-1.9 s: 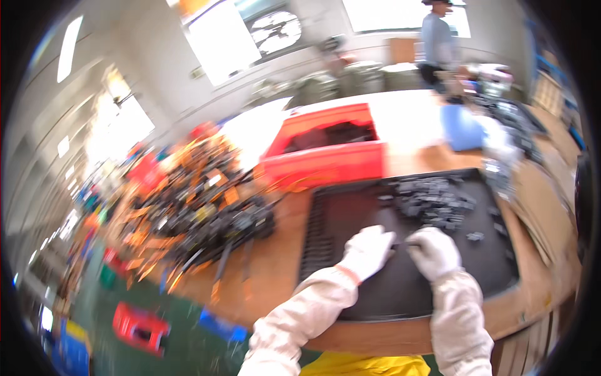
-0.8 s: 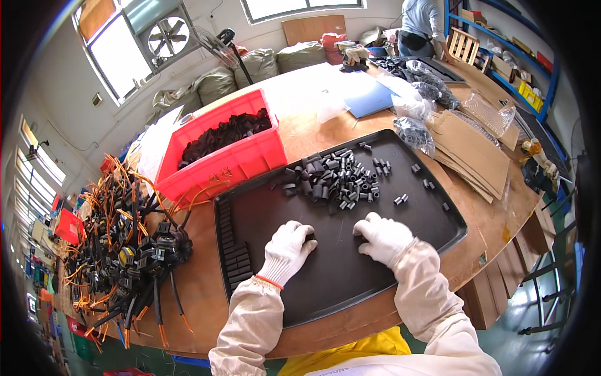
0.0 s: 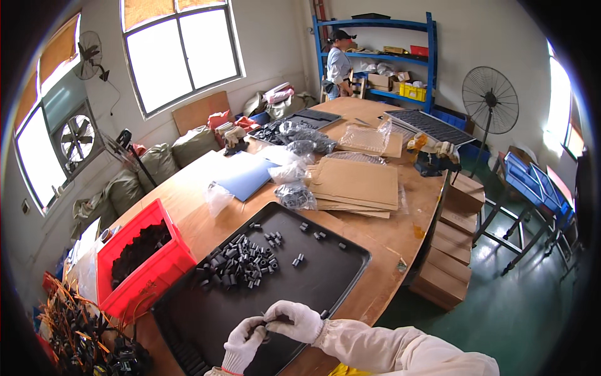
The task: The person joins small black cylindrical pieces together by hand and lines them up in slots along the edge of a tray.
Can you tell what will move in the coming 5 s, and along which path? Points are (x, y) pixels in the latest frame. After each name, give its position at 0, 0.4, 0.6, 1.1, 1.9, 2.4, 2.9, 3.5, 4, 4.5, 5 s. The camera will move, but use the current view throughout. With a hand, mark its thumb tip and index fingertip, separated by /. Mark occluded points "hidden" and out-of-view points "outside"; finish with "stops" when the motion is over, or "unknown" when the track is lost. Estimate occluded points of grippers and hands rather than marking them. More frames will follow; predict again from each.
thin metal pin: (262, 314) (271, 312) (271, 310) (273, 309) (276, 306) (279, 308) (278, 308) (278, 310) (273, 314) (276, 316) (264, 313)
black rubber sleeve: (263, 326) (273, 325) (271, 323) (270, 321) (190, 316) hidden hidden hidden hidden hidden hidden
black rubber sleeve: hidden hidden hidden hidden hidden hidden hidden hidden (203, 290) (210, 278) (209, 288)
left hand: (261, 328)/(264, 321) (272, 331)/(276, 324) (267, 328)/(272, 322) (271, 326)/(273, 319) (194, 318)/(191, 314) (190, 333)/(188, 330) (188, 333)/(190, 331) (154, 374)/(140, 357) (202, 316)/(195, 301) (219, 283)/(208, 274) (205, 279)/(205, 274)
right hand: (270, 326)/(267, 317) (276, 323)/(275, 316) (274, 320)/(274, 313) (272, 316)/(275, 310) (283, 316)/(279, 311) (289, 317)/(282, 313) (288, 317)/(282, 314) (291, 316)/(283, 316) (283, 324)/(278, 320) (285, 324)/(280, 320) (287, 320)/(281, 318)

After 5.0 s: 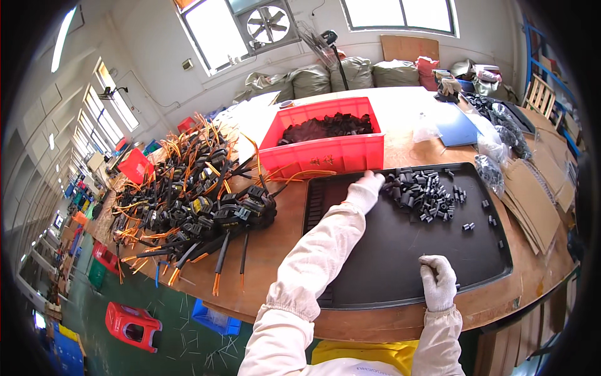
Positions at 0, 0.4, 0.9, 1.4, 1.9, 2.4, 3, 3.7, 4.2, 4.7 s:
thin metal pin: (415, 247) (410, 240) (404, 231) (414, 252) (439, 270) (418, 245) (386, 213) (403, 212) (394, 220) (400, 212)
black rubber sleeve: (381, 194) (381, 201) (384, 233) (409, 252) (408, 253) (398, 230) (388, 232) (396, 228) (392, 235) (325, 205)
left hand: (374, 186)/(376, 182) (383, 203)/(387, 199) (378, 217)/(386, 226) (403, 255)/(408, 254) (403, 256)/(406, 255) (386, 234)/(391, 231) (376, 231)/(378, 228) (387, 232)/(391, 233) (387, 238)/(389, 236) (325, 210)/(324, 206)
right hand: (425, 267)/(423, 262) (414, 252)/(416, 239) (407, 235)/(408, 226) (420, 257)/(418, 246) (442, 275)/(443, 272) (405, 211)/(400, 211) (392, 220)/(386, 218) (399, 233)/(400, 223) (392, 243)/(397, 234) (402, 230)/(405, 220)

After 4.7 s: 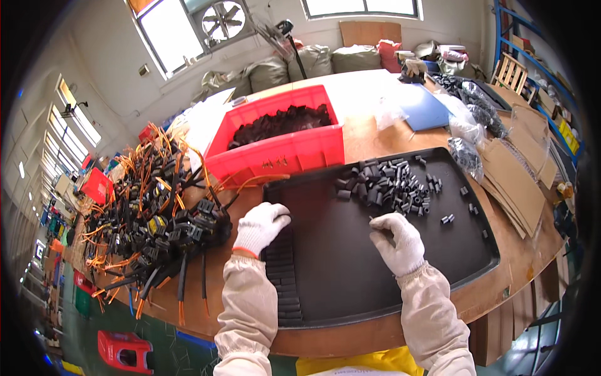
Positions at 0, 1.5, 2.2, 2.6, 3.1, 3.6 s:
thin metal pin: (371, 217) hidden (356, 225) (361, 224) (367, 222) hidden
black rubber sleeve: hidden hidden (350, 239) (358, 238) (364, 241) (359, 238)
left hand: (287, 219)/(285, 215) (329, 211)/(343, 209) (342, 229)/(363, 239) (350, 237)/(358, 233) (359, 243)/(367, 240) (356, 240)/(363, 235)
right hand: (375, 236)/(377, 225) (351, 237)/(358, 227) (353, 244)/(354, 236) (363, 240)/(364, 231) (375, 244)/(366, 235) (364, 243)/(363, 231)

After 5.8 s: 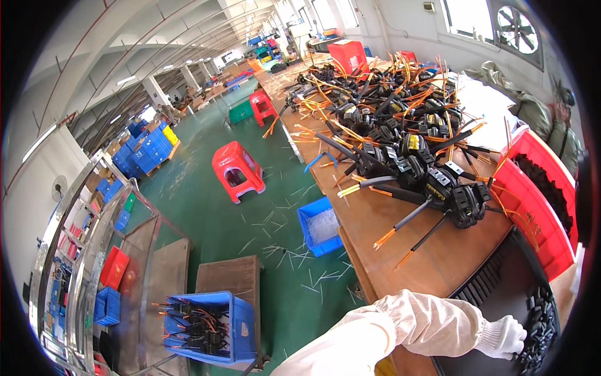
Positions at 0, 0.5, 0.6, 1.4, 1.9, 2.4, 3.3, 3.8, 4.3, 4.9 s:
left hand: (505, 360)/(510, 348) (501, 362)/(507, 351) (501, 363)/(507, 352) (498, 351)/(500, 348) (503, 336)/(503, 335) (501, 340)/(501, 340) (503, 340)/(501, 339) (502, 344)/(502, 343) (501, 346)/(499, 343) (499, 349)/(502, 338)

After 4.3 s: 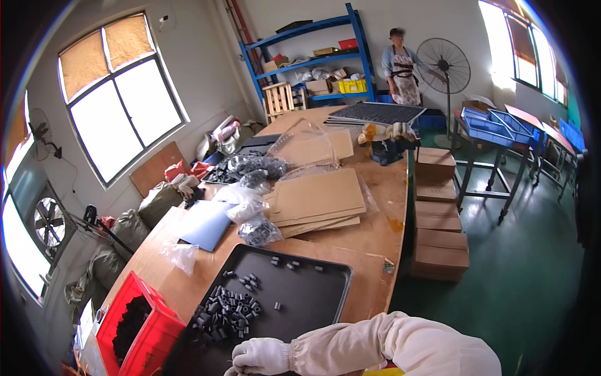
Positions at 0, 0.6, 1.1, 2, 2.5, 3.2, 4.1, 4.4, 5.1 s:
thin metal pin: (229, 360) (231, 359) (232, 346) (236, 350) (235, 348) (235, 349) (237, 349) hidden hidden
black rubber sleeve: hidden (243, 369) (181, 375) outside hidden hidden hidden hidden hidden
black rubber sleeve: hidden hidden hidden hidden hidden (227, 372) (227, 372) (235, 367) (245, 348)
left hand: (242, 372)/(245, 366) (245, 372)/(241, 364) outside/(178, 373) outside outside (173, 367)/(170, 358) outside/(199, 372) (241, 364)/(227, 361) (248, 349)/(238, 341)
right hand: (249, 372)/(241, 367) (249, 370)/(242, 365) (248, 354)/(238, 351) (252, 355)/(244, 353) (252, 354)/(244, 353) (251, 355)/(242, 354) (251, 357)/(244, 354) (270, 305)/(261, 296) (258, 346)/(249, 341)

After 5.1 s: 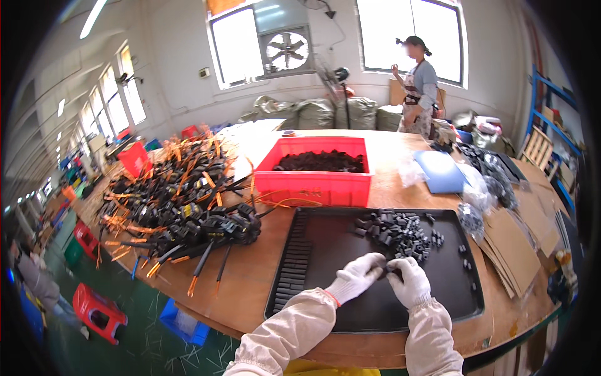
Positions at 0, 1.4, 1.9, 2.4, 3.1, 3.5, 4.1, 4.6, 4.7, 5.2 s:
black rubber sleeve: (384, 266) (387, 270) (388, 270) (389, 271) (307, 222) hidden hidden hidden hidden hidden
left hand: (379, 269)/(382, 257) (385, 276)/(387, 270) (380, 273)/(383, 269) (384, 273)/(387, 270) (307, 230)/(306, 226) (299, 234)/(302, 229) (382, 278)/(392, 267) (383, 284)/(381, 275) stops
right hand: (390, 275)/(392, 266) (392, 277)/(390, 267) (398, 271)/(398, 261) (396, 273)/(393, 265) (401, 263)/(398, 259) (400, 264)/(397, 260) (425, 256)/(423, 247) (426, 268)/(427, 256) (425, 272)/(426, 261) (415, 260)/(418, 256)

